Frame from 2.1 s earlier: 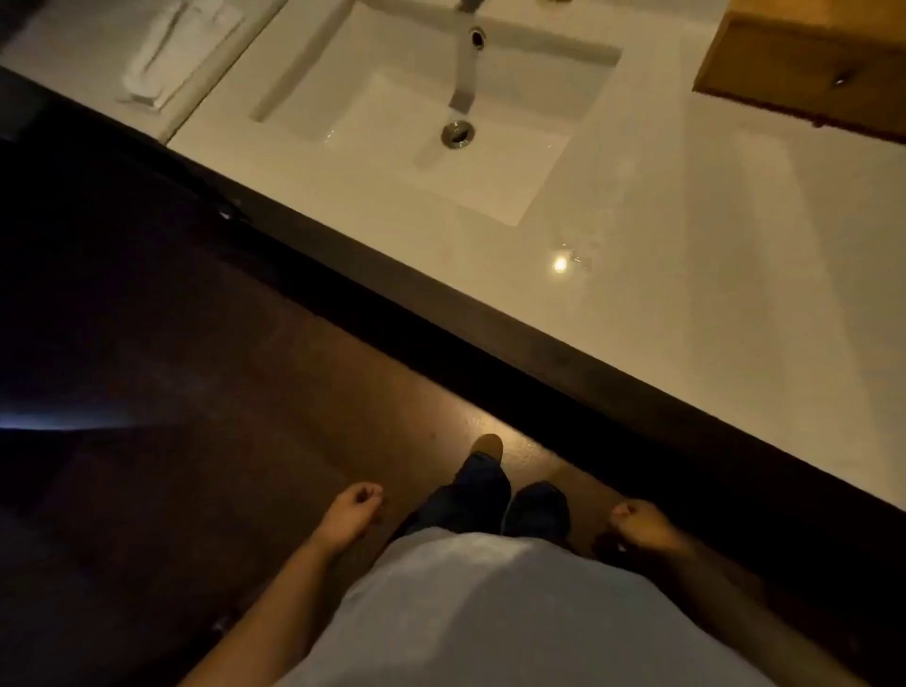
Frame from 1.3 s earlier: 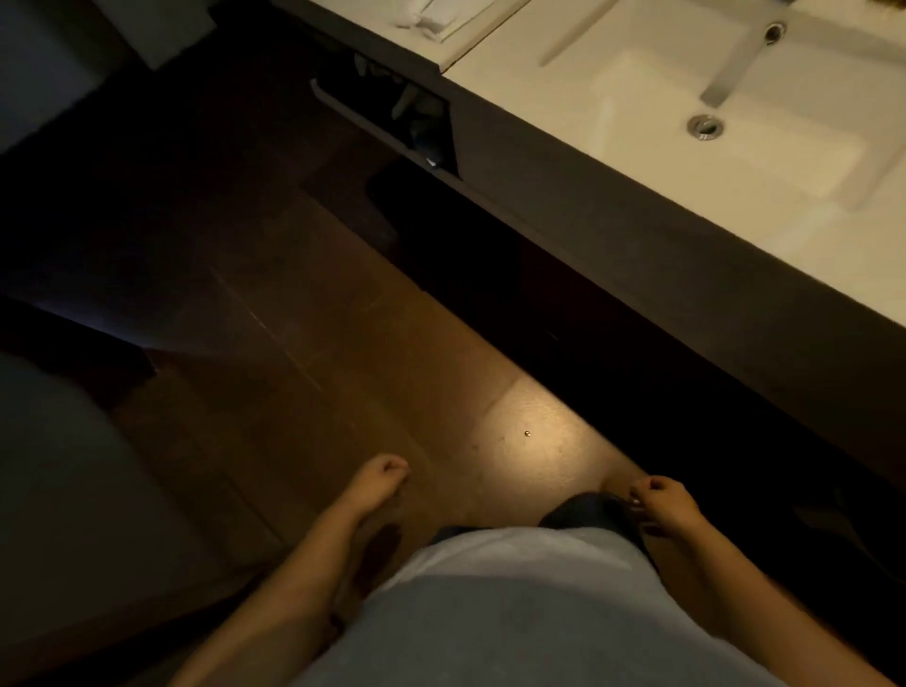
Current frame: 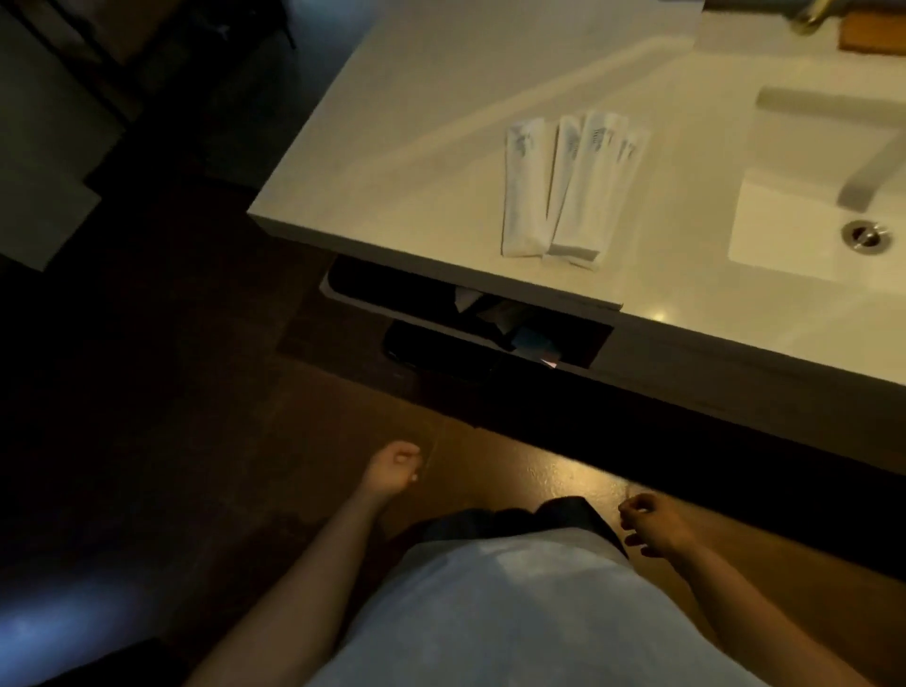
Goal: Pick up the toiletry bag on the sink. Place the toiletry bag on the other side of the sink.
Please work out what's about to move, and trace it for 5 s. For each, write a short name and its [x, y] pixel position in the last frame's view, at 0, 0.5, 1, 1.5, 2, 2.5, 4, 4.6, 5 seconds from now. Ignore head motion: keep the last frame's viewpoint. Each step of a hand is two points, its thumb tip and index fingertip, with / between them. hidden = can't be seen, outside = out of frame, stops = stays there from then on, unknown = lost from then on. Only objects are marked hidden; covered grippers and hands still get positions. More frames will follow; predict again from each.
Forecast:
white toothbrush packet: [525, 188] [525, 188] [525, 188] [525, 188] [544, 180] [559, 176] [624, 278] [660, 544] [759, 609]
white toothbrush packet: [587, 187] [587, 187] [587, 187] [587, 187] [587, 188] [592, 193] [690, 344] outside outside
white toothbrush packet: [616, 195] [616, 195] [616, 195] [616, 195] [617, 178] [612, 192] [721, 358] outside outside
white toothbrush packet: [562, 177] [562, 177] [562, 177] [562, 177] [564, 177] [575, 177] [658, 286] [681, 566] [774, 629]
left hand: [412, 461]/[418, 457] [439, 397]/[446, 390] [472, 332]/[484, 317] [513, 183]/[495, 193] [552, 192]/[550, 178] [571, 187]/[569, 184] [610, 289]/[631, 279] [639, 547]/[651, 535] [719, 608]/[727, 585]
right hand: [627, 512]/[621, 513] [611, 454]/[605, 457] [582, 339]/[574, 322] [580, 195]/[614, 197] [585, 202]/[602, 206] [584, 195]/[598, 201] [674, 371]/[690, 362] outside outside

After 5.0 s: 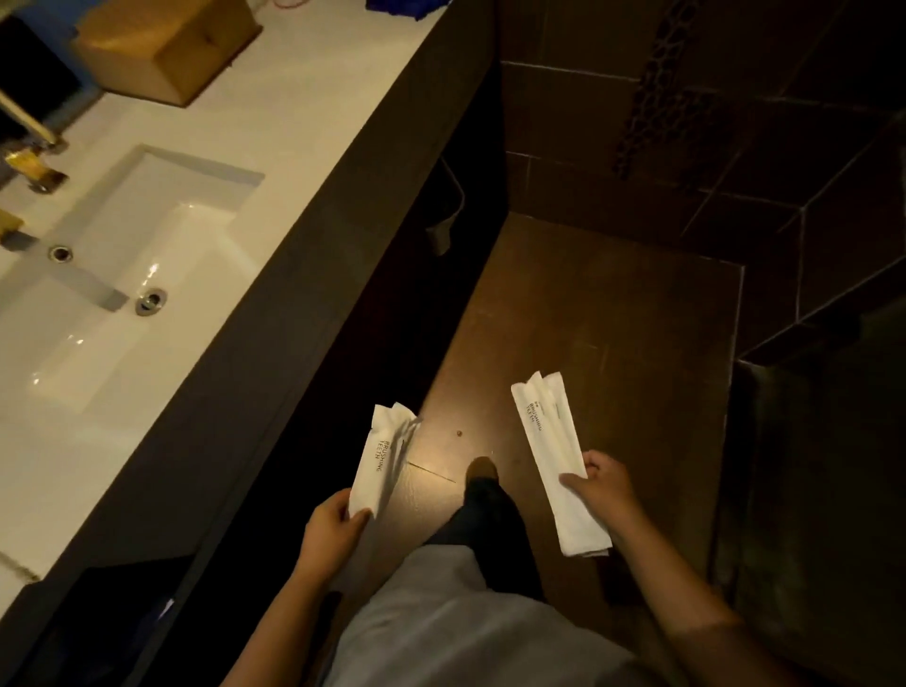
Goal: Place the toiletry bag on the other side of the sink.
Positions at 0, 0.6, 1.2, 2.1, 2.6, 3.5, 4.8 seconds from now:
white toothbrush packet: [374, 475] [465, 246] [494, 218] [447, 68] outside [327, 9] [332, 11]
white toothbrush packet: [555, 467] [632, 320] [584, 160] [510, 74] outside [353, 28] [361, 22]
white toothbrush packet: [572, 456] [646, 315] [587, 154] [515, 63] outside [365, 19] [371, 15]
white toothbrush packet: [396, 460] [480, 246] [497, 210] [455, 68] outside [317, 21] [324, 20]
left hand: [368, 509]/[362, 490] [466, 249]/[462, 247] [506, 215]/[490, 220] [449, 65]/[442, 61] outside outside/[313, 1] outside
right hand: [555, 478]/[569, 468] [640, 318]/[650, 313] [601, 137]/[599, 135] [518, 42]/[516, 39] outside outside/[343, 2] outside

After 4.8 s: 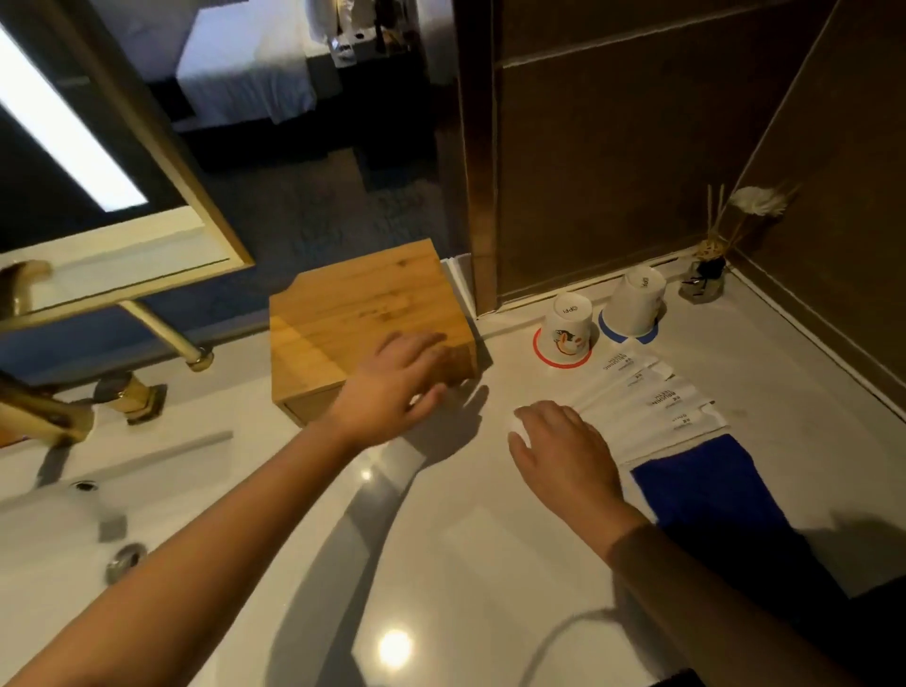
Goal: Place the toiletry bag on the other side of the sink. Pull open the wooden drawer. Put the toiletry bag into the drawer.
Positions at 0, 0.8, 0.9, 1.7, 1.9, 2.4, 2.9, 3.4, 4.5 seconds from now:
white toothbrush packet: [602, 391] [602, 391] [602, 391] [602, 391] [602, 391] [602, 391] [602, 391] [602, 391] [537, 366]
wooden drawer with metal knob: [382, 392] [385, 387] [386, 389] [403, 460] [405, 462] [411, 505] [419, 509] stops
left hand: [444, 383]/[448, 352] [354, 332]/[351, 295] [354, 332]/[351, 295] [351, 337]/[346, 300] stops
right hand: [507, 430]/[514, 399] [379, 386]/[370, 399] [381, 386]/[370, 399] [403, 462]/[391, 471] [404, 464]/[392, 475] [411, 506]/[395, 525] [411, 511]/[401, 531] [562, 438]/[565, 435] [516, 360]/[519, 352]

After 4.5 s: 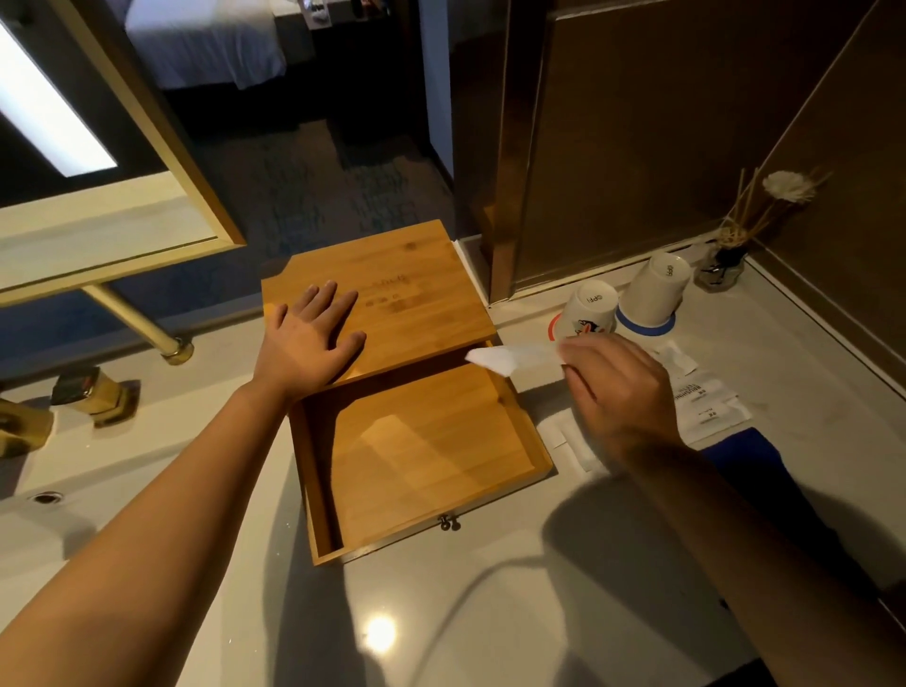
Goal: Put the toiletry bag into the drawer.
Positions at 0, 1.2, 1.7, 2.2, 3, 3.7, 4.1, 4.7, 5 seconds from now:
white toothbrush packet: [573, 361] [412, 420] [400, 385] stops
white toothbrush packet: [679, 405] [679, 405] [679, 405] [679, 405] [679, 405] [641, 428] [640, 400] [417, 422] [417, 433]
right hand: [561, 357]/[561, 347] [389, 467]/[377, 422] [369, 428]/[366, 379] [361, 430]/[366, 380] [654, 492]/[635, 442] [639, 456]/[629, 440] [643, 394]/[638, 394] [416, 452]/[402, 446] [408, 465]/[398, 452]

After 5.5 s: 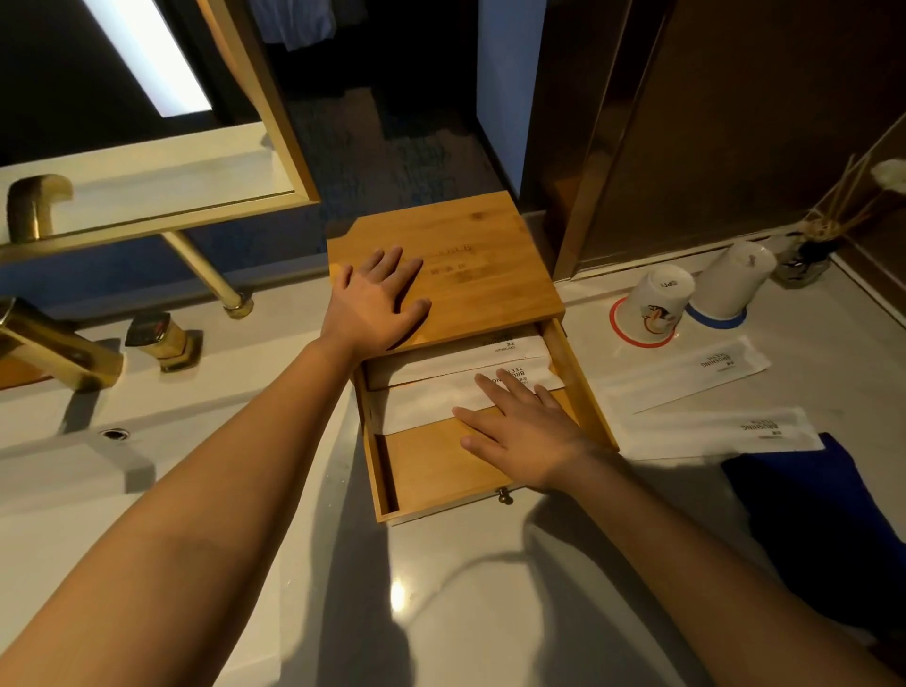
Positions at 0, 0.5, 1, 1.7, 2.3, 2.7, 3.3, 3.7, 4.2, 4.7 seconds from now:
white toothbrush packet: [715, 433] [715, 433] [715, 433] [715, 411] [481, 424] stops
right hand: [462, 433]/[452, 400] [478, 427]/[465, 390] [702, 445]/[692, 408] [731, 405]/[724, 400] [493, 478]/[486, 452] [461, 435]/[463, 412] [457, 465]/[463, 421] [652, 399]/[645, 371] [676, 398]/[668, 379] [684, 409]/[680, 407]

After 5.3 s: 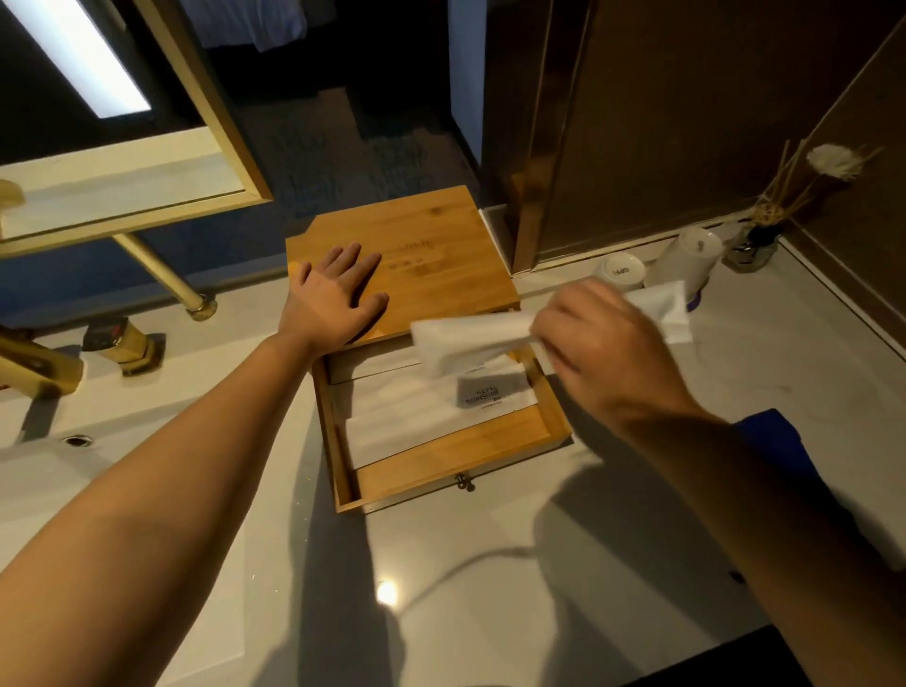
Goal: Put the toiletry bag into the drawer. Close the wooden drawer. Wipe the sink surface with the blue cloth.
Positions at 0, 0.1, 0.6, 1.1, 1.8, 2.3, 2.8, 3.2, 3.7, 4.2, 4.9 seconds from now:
white toothbrush packet: [552, 329] [496, 375] [447, 442] [442, 445] [444, 445] [444, 445] [444, 445] hidden hidden hidden hidden
wooden drawer with metal knob: [462, 479] [462, 479] [462, 479] [462, 479] [462, 479] [459, 470] [439, 404] [421, 348] stops
left hand: [385, 290]/[375, 248] [384, 291]/[376, 248] [385, 289]/[376, 249] [385, 288]/[376, 248] [386, 288]/[376, 247] [385, 289]/[376, 247] [383, 288]/[375, 246] [382, 289]/[374, 247] [383, 289]/[375, 249] [499, 396]/[481, 364] [627, 552]/[584, 488]
right hand: [540, 347]/[537, 337] [489, 398]/[475, 385] [435, 431]/[422, 436] [434, 445]/[432, 394] [477, 484]/[472, 516] [457, 468]/[439, 486] [435, 407]/[421, 424] [418, 346]/[404, 365] [418, 345]/[406, 363] [572, 427]/[557, 407] [767, 529]/[732, 466]

